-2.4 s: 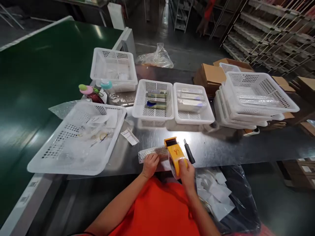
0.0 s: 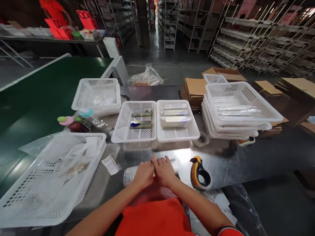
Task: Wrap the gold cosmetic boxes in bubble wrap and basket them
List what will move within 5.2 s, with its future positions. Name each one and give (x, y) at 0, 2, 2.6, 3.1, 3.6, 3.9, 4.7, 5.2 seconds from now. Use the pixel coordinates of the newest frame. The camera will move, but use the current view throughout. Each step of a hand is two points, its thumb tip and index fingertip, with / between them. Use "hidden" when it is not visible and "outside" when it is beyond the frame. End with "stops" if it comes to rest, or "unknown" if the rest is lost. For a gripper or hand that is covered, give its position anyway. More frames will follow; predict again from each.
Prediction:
bubble-wrapped bundle of gold boxes: (150, 172) (177, 125) stops
bubble wrap sheet: hidden outside outside outside outside (120, 194) (128, 186) (131, 182)
right hand: (153, 178)/(151, 156) (152, 148)/(156, 135) outside (104, 187)/(119, 171) (148, 146)/(153, 139) (151, 147)/(154, 143) (142, 111)/(141, 107) (135, 125)/(136, 120)

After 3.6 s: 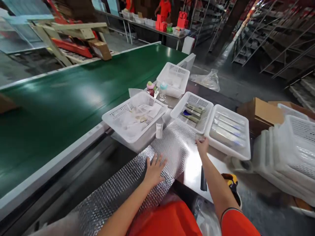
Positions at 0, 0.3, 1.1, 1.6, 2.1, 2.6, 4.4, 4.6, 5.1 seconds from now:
pair of gold cosmetic boxes: (192, 113) (192, 113) (193, 113) (192, 118) (190, 118) (191, 115) (176, 144) (179, 146) (170, 151)
bubble wrap sheet: (145, 172) (162, 158) (163, 157) (163, 157) (162, 158) (162, 159) hidden (147, 174) (143, 182)
right hand: (196, 138)/(202, 136) (194, 141)/(196, 139) (197, 108)/(197, 105) (188, 116)/(190, 113) (190, 119)/(188, 118) (191, 119)/(189, 116) (175, 143)/(174, 137) (182, 145)/(183, 140) (169, 157)/(176, 143)

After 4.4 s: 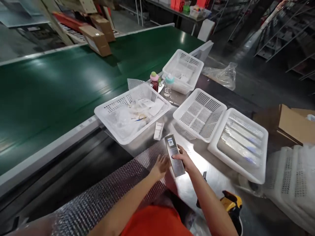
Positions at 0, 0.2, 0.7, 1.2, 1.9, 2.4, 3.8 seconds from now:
pair of gold cosmetic boxes: (174, 155) (178, 155) (167, 158) (164, 158) (166, 158) (171, 162) (168, 162)
bubble wrap sheet: hidden (138, 180) (133, 188) (133, 188) (133, 188) (142, 178) (147, 174)
right hand: (173, 156)/(173, 145) (182, 155)/(184, 147) (165, 165)/(176, 150) (163, 166)/(172, 151) (164, 166)/(174, 152) (195, 148)/(199, 144) (167, 171)/(172, 155)

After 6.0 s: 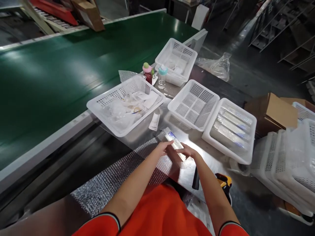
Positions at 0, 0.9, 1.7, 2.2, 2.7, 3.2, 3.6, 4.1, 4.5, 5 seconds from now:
pair of gold cosmetic boxes: (174, 144) (178, 142) (162, 155) (162, 152) (177, 142) (159, 153) (161, 151) (173, 143) (174, 146) (174, 146)
bubble wrap sheet: (140, 164) (142, 163) (129, 175) (132, 169) (146, 159) (129, 172) (132, 171) (144, 161) (148, 161) (148, 161)
black utility knife: (196, 178) (196, 178) (196, 178) (196, 178) (196, 178) (196, 178) (196, 178) (196, 178) (197, 172) (188, 164)
left hand: (175, 141)/(171, 143) (169, 156)/(166, 153) (155, 167)/(154, 166) (155, 168)/(157, 164) (155, 167)/(158, 162) (146, 174)/(149, 171) (149, 175)/(152, 169) (151, 174)/(157, 160) (157, 165)/(160, 153) (153, 158)/(154, 145)
right hand: (174, 150)/(174, 146) (178, 150)/(188, 138) (164, 170)/(160, 162) (161, 159)/(169, 142) (171, 147)/(178, 136) (157, 167)/(152, 158) (161, 160)/(166, 146) (166, 151)/(174, 139) (197, 169)/(203, 166) (189, 167)/(187, 161)

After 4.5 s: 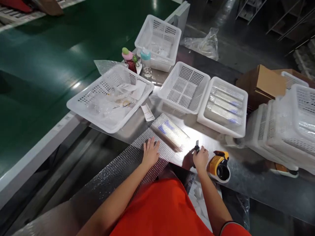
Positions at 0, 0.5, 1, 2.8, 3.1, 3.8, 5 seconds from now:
yellow tape dispenser: (220, 167) (220, 167) (220, 167) (220, 167) (220, 167) (221, 169) (173, 151)
pair of gold cosmetic boxes: (171, 132) (171, 132) (171, 132) (178, 129) (176, 131) (172, 140) (170, 137)
bubble wrap sheet: (148, 151) (148, 151) (148, 152) (178, 129) (175, 131) (172, 140) (170, 137)
black utility knife: (196, 152) (187, 145) (152, 136) (202, 162) stops
left hand: (157, 153)/(158, 141) (153, 147)/(151, 135) (148, 149)/(147, 135) (171, 128)/(172, 127) (174, 133)/(177, 131) (167, 142)/(171, 139) (163, 139)/(171, 126)
right hand: (196, 150)/(202, 146) (188, 148)/(186, 144) (152, 137)/(154, 137) (171, 138)/(171, 135) unknown

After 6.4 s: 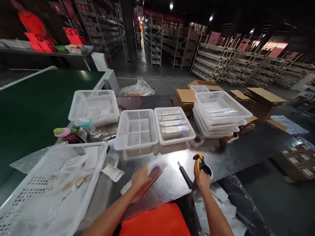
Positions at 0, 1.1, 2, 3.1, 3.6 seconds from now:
yellow tape dispenser: (201, 168) (200, 158) stops
pair of gold cosmetic boxes: hidden (181, 129) (178, 129) hidden (176, 118)
bubble wrap sheet: hidden (181, 129) (178, 129) hidden (176, 118)
right hand: (198, 173)/(198, 170) (183, 131)/(180, 127) (181, 134)/(179, 129) unknown

